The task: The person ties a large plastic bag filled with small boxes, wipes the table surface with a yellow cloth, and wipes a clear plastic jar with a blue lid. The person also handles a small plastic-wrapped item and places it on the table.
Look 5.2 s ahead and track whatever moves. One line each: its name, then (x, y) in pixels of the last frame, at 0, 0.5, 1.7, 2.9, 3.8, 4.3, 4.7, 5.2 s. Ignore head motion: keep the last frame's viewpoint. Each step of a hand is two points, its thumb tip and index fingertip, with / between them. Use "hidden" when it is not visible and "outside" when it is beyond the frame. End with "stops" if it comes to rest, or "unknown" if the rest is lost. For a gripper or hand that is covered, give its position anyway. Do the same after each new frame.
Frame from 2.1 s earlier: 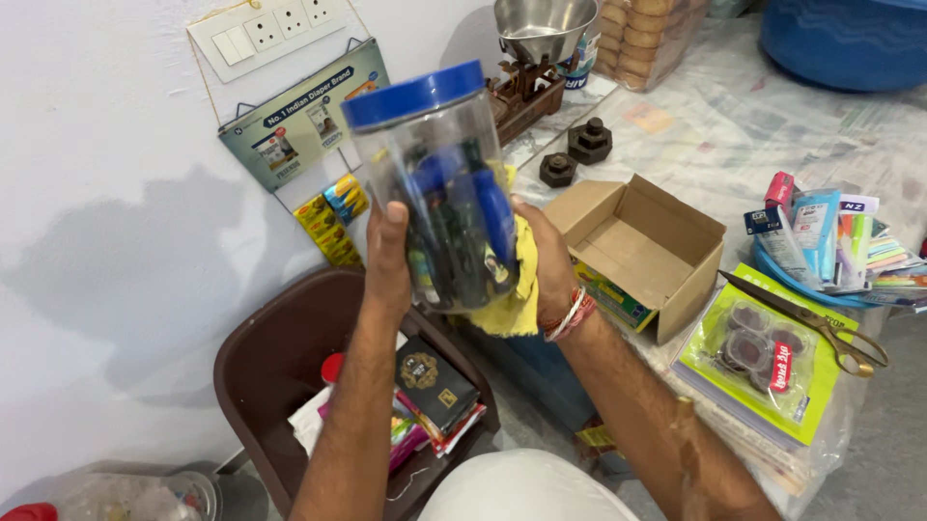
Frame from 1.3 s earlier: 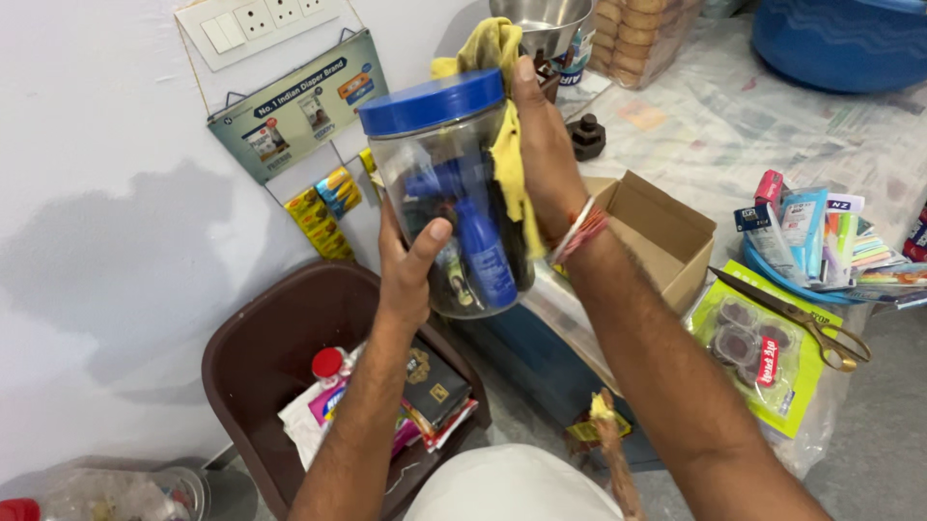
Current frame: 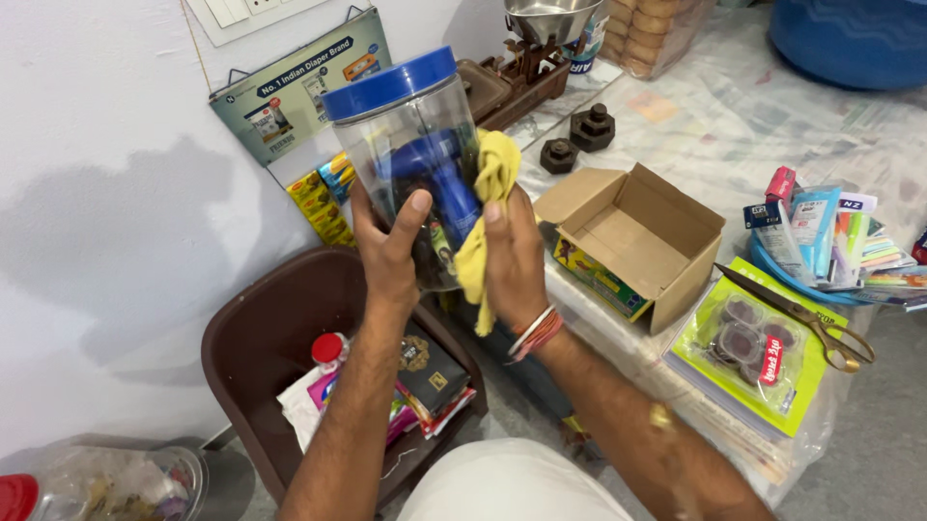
clear plastic jar with blue lid: (414, 171) (400, 138) (396, 155) (395, 182) (373, 155) (421, 177) (426, 201) (375, 153)
yellow cloth: (487, 210) (478, 173) (445, 124) hidden (445, 181) (483, 195) (482, 160) (427, 163)
left hand: (418, 199)/(384, 155) (414, 184)/(382, 144) (415, 199)/(372, 164) (397, 191)/(373, 139) (382, 194)/(357, 151) (427, 207)/(377, 149) (420, 231)/(394, 165) (391, 196)/(361, 158)
right hand: (494, 204)/(485, 170) (469, 213)/(499, 167) (444, 175)/(466, 116) unknown

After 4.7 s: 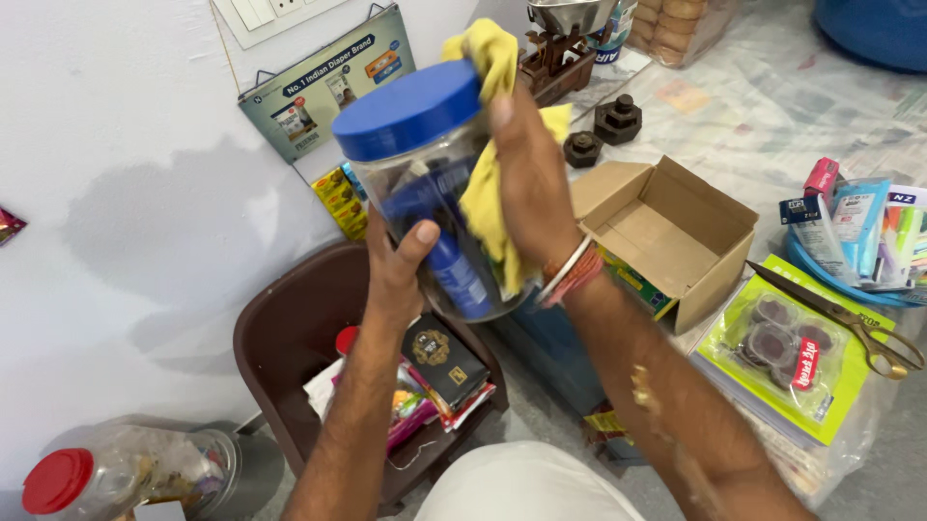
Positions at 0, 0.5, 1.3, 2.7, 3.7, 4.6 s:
clear plastic jar with blue lid: (437, 195) (388, 147) (400, 151) (438, 202) (440, 158) (415, 163)
yellow cloth: (492, 152) (436, 156) (467, 192) (490, 154) (517, 240) (465, 158)
left hand: (429, 226)/(406, 159) (403, 191)/(374, 152) (405, 187)/(373, 148) (405, 219)/(406, 152) (461, 209)/(405, 148) (418, 210)/(403, 163)
right hand: (505, 109)/(482, 76) (419, 227)/(453, 146) (470, 219)/(492, 166) (505, 78)/(469, 59) (544, 171)/(517, 158) (436, 159)/(476, 70)

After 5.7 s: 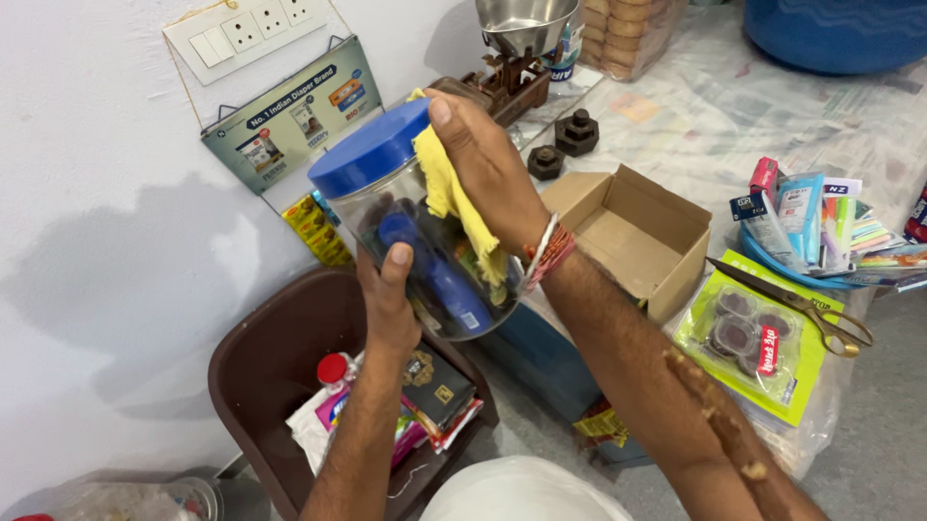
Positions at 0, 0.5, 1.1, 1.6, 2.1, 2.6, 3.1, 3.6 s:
clear plastic jar with blue lid: (420, 220) (372, 191) (399, 201) (392, 198) (429, 189) (414, 186) (381, 179) (359, 168)
yellow cloth: (449, 195) (439, 265) (432, 236) (447, 273) (535, 267) (541, 240) (526, 259) (484, 271)
left hand: (397, 252)/(386, 201) (363, 231)/(353, 187) (379, 248)/(386, 190) (385, 236)/(373, 191) (438, 246)/(375, 193) (424, 241)/(383, 190) (417, 239)/(348, 198) (382, 215)/(333, 188)
right hand: (439, 115)/(427, 89) (429, 226)/(454, 176) (408, 199)/(464, 111) (423, 258)/(475, 180) (526, 196)/(495, 191) (537, 199)/(499, 187) (510, 223)/(496, 210) (466, 243)/(474, 216)

